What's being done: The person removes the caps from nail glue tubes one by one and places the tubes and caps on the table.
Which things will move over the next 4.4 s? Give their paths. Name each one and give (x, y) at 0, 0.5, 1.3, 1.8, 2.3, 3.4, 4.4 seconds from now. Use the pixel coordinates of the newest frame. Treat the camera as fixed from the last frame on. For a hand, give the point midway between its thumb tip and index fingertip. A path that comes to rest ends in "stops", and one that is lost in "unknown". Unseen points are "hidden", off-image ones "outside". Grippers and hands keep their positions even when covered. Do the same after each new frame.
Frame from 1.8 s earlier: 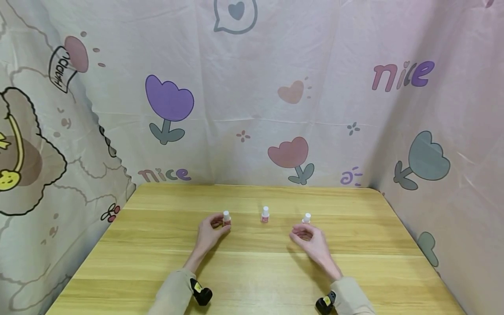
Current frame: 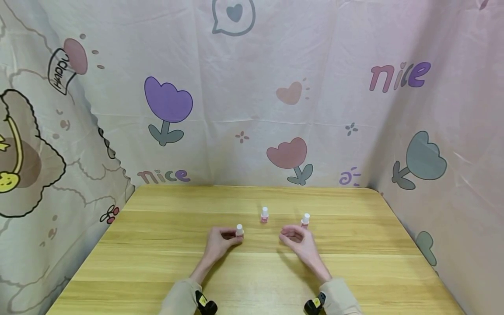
small nail glue bottle with pink label: (239, 234) (246, 238) (254, 242) stops
white nail glue cap with brush: (239, 227) (246, 231) (255, 235) stops
left hand: (236, 239) (243, 242) (252, 247) stops
right hand: (277, 236) (271, 238) (261, 240) (255, 241) (252, 242) stops

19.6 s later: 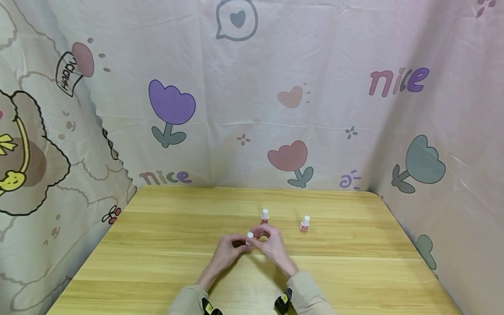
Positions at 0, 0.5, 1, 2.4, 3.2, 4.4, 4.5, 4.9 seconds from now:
white nail glue cap with brush: (250, 235) (250, 235) (250, 235) (250, 234) (252, 232) (257, 227) (258, 227) (261, 224)
right hand: (243, 239) (243, 239) (243, 239) (243, 238) (245, 235) (252, 228) (253, 227) (257, 225)

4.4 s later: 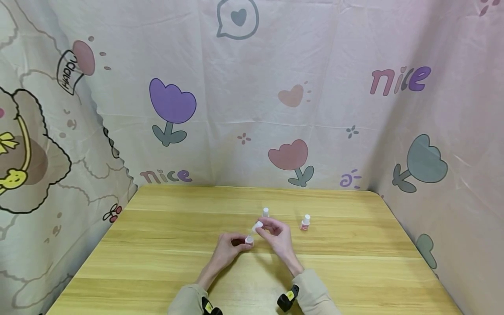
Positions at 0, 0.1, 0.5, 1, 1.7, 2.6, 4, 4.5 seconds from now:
small nail glue bottle with pink label: (249, 242) (249, 241) (249, 242) (249, 242) (249, 241) (245, 240) (232, 232) (227, 228)
white nail glue cap with brush: (257, 226) (258, 226) (261, 223) (261, 222) (262, 224) (259, 225) (247, 226) (241, 224)
left hand: (246, 246) (247, 246) (246, 246) (246, 246) (246, 247) (243, 245) (229, 237) (224, 232)
right hand: (253, 227) (253, 226) (257, 224) (258, 225) (257, 225) (254, 228) (241, 231) (234, 229)

